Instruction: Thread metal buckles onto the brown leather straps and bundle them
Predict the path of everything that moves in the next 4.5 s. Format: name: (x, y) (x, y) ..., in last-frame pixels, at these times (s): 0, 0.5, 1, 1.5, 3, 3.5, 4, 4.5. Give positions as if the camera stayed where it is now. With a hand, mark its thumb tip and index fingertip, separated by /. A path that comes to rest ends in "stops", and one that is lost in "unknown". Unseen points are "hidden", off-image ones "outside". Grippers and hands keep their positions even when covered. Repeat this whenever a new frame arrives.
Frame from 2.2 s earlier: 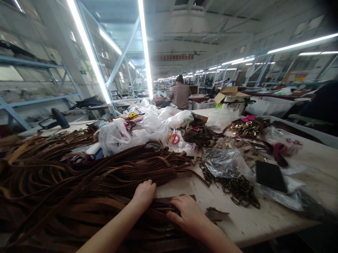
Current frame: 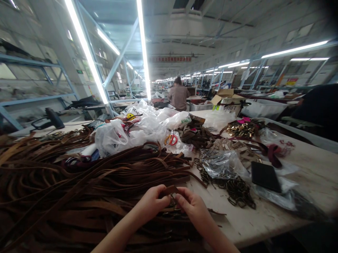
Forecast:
brown leather strap: (164, 193) (172, 189) (170, 198) (166, 190) (172, 202) (163, 204) (163, 207) (161, 206)
bronze metal buckle: (174, 197) (186, 190) (178, 198) (171, 190) (181, 201) (172, 203) (171, 203) hidden
left hand: (171, 198)/(170, 200) (171, 188)/(167, 196) (175, 195)/(174, 200) (168, 186)/(169, 193) (172, 210)/(171, 191) (159, 204)/(160, 202) (167, 204)/(166, 207) (160, 194)/(161, 193)
right hand: (175, 196)/(172, 193) (189, 189)/(189, 188) (180, 196)/(179, 196) (169, 186)/(171, 190) (200, 201)/(197, 200) (173, 208)/(171, 203) (177, 207)/(174, 205) (174, 202)/(172, 196)

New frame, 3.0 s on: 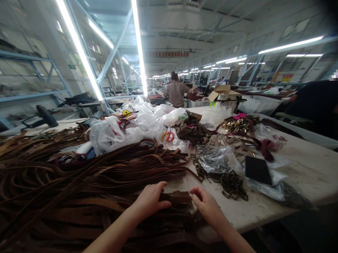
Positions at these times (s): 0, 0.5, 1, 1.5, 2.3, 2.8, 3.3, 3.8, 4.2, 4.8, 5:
brown leather strap: (168, 197) (159, 199) (159, 202) (157, 201) hidden hidden hidden hidden hidden hidden hidden
bronze metal buckle: (177, 195) (168, 198) (167, 198) hidden hidden hidden hidden hidden hidden hidden hidden
brown leather strap: hidden hidden hidden hidden (182, 194) (176, 203) (177, 213) (148, 209) (123, 211) (177, 211) (178, 210)
left hand: (168, 204)/(167, 186) (155, 199)/(156, 197) (163, 200)/(162, 202) (157, 189)/(157, 189) (181, 200)/(185, 202) (159, 205)/(163, 208) (150, 212)/(151, 204) (108, 194)/(114, 196) (49, 205)/(69, 196) (171, 210)/(172, 222) (172, 211)/(172, 221)
right hand: (195, 195)/(192, 195) (169, 202)/(167, 198) (173, 201)/(170, 200) (170, 197)/(168, 191) (195, 181)/(193, 175) (202, 198)/(199, 198) (218, 219)/(225, 229) (201, 221)/(200, 223) (174, 226)/(168, 225) (195, 195)/(192, 196) (219, 177)/(217, 177)

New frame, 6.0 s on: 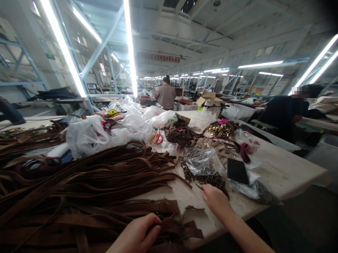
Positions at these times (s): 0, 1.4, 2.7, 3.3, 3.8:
brown leather strap: (164, 225) (158, 206) (150, 204) (156, 210) (139, 210)
bronze metal buckle: (201, 188) (165, 197) (154, 201) (165, 208) (153, 206)
left hand: (159, 227)/(159, 235) (157, 209)/(157, 218) (153, 207)/(155, 200) (148, 218)/(150, 198) (133, 203)/(133, 207)
right hand: (204, 190)/(201, 193) (167, 197)/(167, 193) (158, 202)/(156, 206) (184, 205)/(184, 202) (154, 221)/(150, 215)

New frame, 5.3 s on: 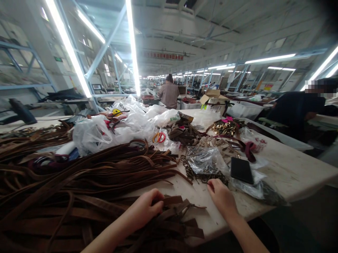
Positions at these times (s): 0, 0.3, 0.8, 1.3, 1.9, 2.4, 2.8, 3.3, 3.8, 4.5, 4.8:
brown leather strap: (169, 201) (160, 189) (157, 191) (158, 186) (164, 194) (164, 192) (155, 187) (158, 195) (155, 204) stops
bronze metal buckle: (209, 183) (168, 193) (160, 202) (164, 195) (174, 189) (164, 189) (156, 189) (161, 193) (170, 207) stops
brown leather strap: hidden hidden hidden hidden hidden hidden hidden hidden hidden (155, 185) (165, 187)
left hand: (161, 203)/(163, 203) (162, 196)/(160, 196) (159, 198)/(158, 201) (157, 190)/(157, 197) (158, 194)/(157, 199) (163, 193)/(166, 195) (151, 189)/(152, 187) (159, 200)/(160, 191) (150, 198)/(150, 194) (145, 189)/(148, 189) (156, 189)/(155, 187)
right hand: (209, 185)/(209, 187) (170, 196)/(168, 197) (161, 197)/(161, 198) (167, 196)/(169, 194) (175, 192)/(176, 190) (163, 191)/(165, 193) (156, 189)/(157, 192) (161, 192)/(162, 190) (184, 209)/(185, 205) (197, 202)/(197, 203) (213, 200)/(212, 199)

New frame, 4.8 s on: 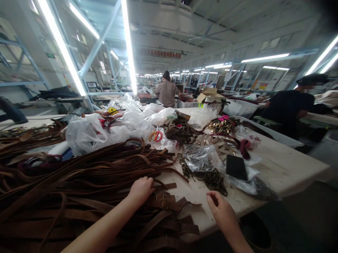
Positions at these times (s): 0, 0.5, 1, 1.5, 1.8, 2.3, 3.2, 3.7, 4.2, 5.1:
brown leather strap: (161, 186) (165, 191) (163, 179) (159, 184) (159, 184) (159, 180) (162, 192) (152, 187) (153, 193) (144, 199)
bronze metal buckle: hidden hidden (171, 186) (161, 196) (159, 197) (167, 192) (159, 189) (155, 187) (159, 191) hidden
left hand: (152, 188)/(151, 186) (160, 193)/(162, 195) (160, 185)/(158, 186) (159, 190)/(157, 193) (159, 192)/(160, 191) (157, 188)/(159, 187) (163, 195)/(165, 196) (149, 188)/(150, 190) (155, 199)/(158, 192) (133, 193)/(137, 190)
right hand: (208, 197)/(207, 196) (210, 184)/(209, 186) (174, 189)/(173, 190) (164, 191)/(164, 189) (162, 194)/(161, 192) (170, 191)/(170, 189) (163, 191)/(164, 194) (154, 188)/(156, 190) (159, 191)/(161, 189) (157, 202)/(154, 203)

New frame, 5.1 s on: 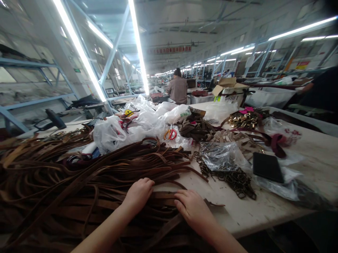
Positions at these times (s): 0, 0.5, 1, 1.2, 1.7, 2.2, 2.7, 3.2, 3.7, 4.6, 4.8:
brown leather strap: hidden hidden (174, 179) (182, 189) (173, 176) (171, 178) (172, 181) (173, 184) stops
bronze metal buckle: hidden hidden hidden hidden (193, 182) (175, 187) (174, 192) (175, 196) (185, 181) (183, 181) (182, 179)
left hand: (152, 189)/(155, 186) (158, 184)/(161, 183) (169, 183)/(170, 183) (177, 188)/(177, 190) (170, 182)/(170, 183) (170, 185)/(167, 191) (172, 187)/(169, 194) (173, 191)/(168, 197) (174, 186)/(172, 191) stops
right hand: (176, 199)/(172, 200) (178, 203)/(173, 197) (212, 183)/(208, 183) (221, 177)/(221, 179) (196, 185)/(195, 187) (177, 191)/(177, 194) (177, 190)/(176, 192) (176, 192)/(176, 193) (188, 182)/(188, 179) (183, 182)/(184, 181) (183, 183)/(184, 183)

